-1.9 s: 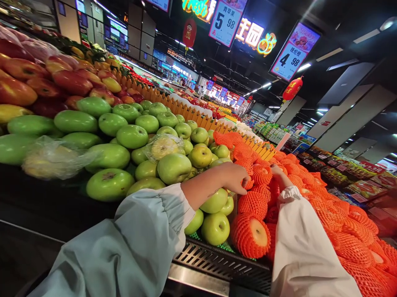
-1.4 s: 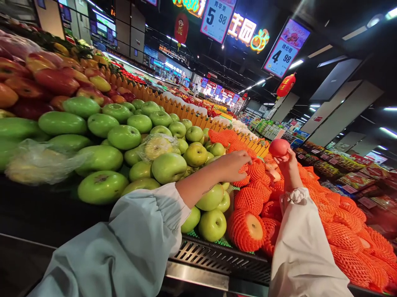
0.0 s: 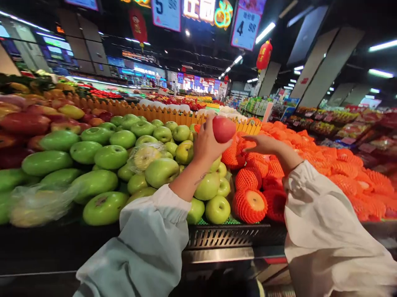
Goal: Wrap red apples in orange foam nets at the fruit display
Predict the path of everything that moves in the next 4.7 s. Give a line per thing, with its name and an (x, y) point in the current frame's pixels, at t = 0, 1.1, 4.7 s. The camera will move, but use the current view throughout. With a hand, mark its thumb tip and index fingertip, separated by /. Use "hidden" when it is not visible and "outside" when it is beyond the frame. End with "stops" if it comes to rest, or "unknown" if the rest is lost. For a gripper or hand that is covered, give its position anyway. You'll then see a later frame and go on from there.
red apple: (224, 129) (226, 136) (244, 147)
left hand: (229, 141)/(216, 116) (228, 152)/(223, 127) (239, 143)/(234, 128)

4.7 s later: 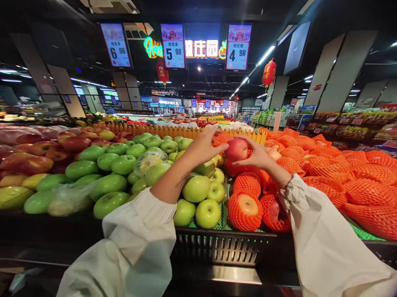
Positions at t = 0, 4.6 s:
orange foam net: (220, 139) (235, 158)
left hand: (225, 145)/(221, 132) (236, 163)/(231, 144)
right hand: (233, 164)/(234, 138) (235, 153)/(235, 148)

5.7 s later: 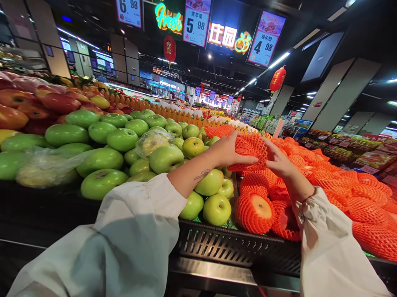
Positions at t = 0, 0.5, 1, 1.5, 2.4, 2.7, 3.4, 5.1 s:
red apple: (253, 152) (258, 148) (260, 147) (258, 142) (285, 138) (293, 141) (257, 150) (241, 117)
orange foam net: (249, 152) (255, 148) (258, 147) (257, 142) (285, 136) (293, 139) (257, 150) (241, 115)
left hand: (257, 163)/(242, 141) (260, 145)/(249, 141) (248, 142)/(248, 142) (249, 155)/(248, 133) (249, 154)/(245, 130) (249, 155)/(245, 137) (252, 177)/(254, 140) (243, 139)/(230, 104)
right hand: (257, 165)/(251, 139) (250, 167)/(255, 135) (251, 164)/(262, 137) (272, 141)/(267, 135) (277, 134)/(292, 130) (285, 135)/(305, 136) (252, 166)/(257, 131) unknown

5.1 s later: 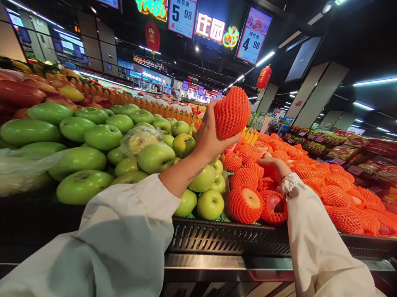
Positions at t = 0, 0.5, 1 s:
left hand: (234, 136)/(221, 101) (235, 136)/(222, 98) (233, 141)/(229, 107)

